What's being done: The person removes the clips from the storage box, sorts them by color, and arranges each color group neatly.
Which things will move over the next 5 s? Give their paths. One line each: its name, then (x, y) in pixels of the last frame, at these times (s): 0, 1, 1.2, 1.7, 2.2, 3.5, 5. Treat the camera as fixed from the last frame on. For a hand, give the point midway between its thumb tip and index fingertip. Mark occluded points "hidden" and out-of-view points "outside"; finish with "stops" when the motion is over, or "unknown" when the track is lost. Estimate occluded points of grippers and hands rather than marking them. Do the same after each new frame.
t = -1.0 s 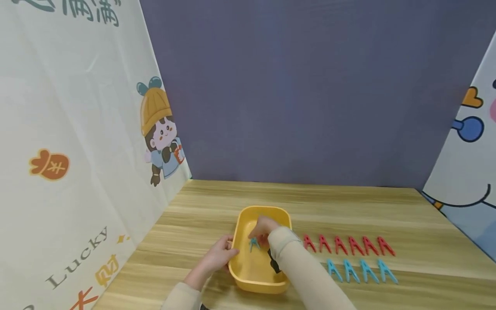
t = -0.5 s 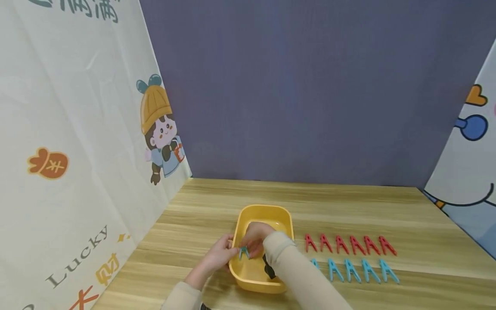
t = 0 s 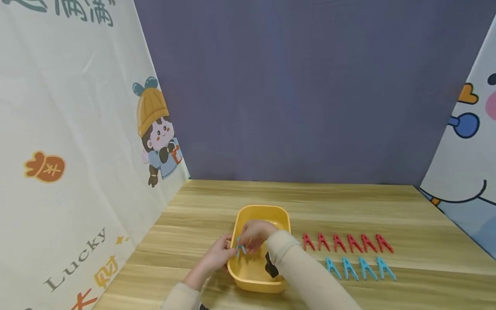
light blue plastic clip: (241, 250) (255, 221) (260, 217) (282, 207) (305, 199) (361, 204) (395, 239)
right hand: (242, 247) (256, 218) (261, 212) (282, 203) (307, 194) (362, 200) (399, 240)

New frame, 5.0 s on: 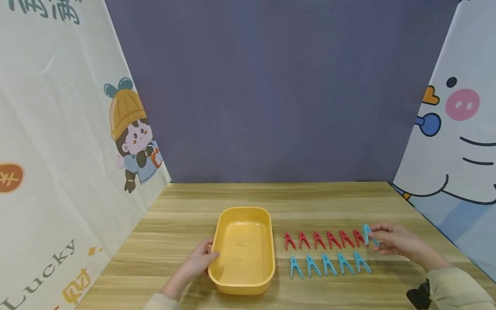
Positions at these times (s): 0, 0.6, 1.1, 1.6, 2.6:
light blue plastic clip: (369, 234) (372, 247) (374, 258) (375, 262) (376, 261)
left hand: (219, 250) (219, 250) (219, 250) (219, 250) (226, 216)
right hand: (373, 235) (378, 248) (379, 260) (381, 263) (362, 212)

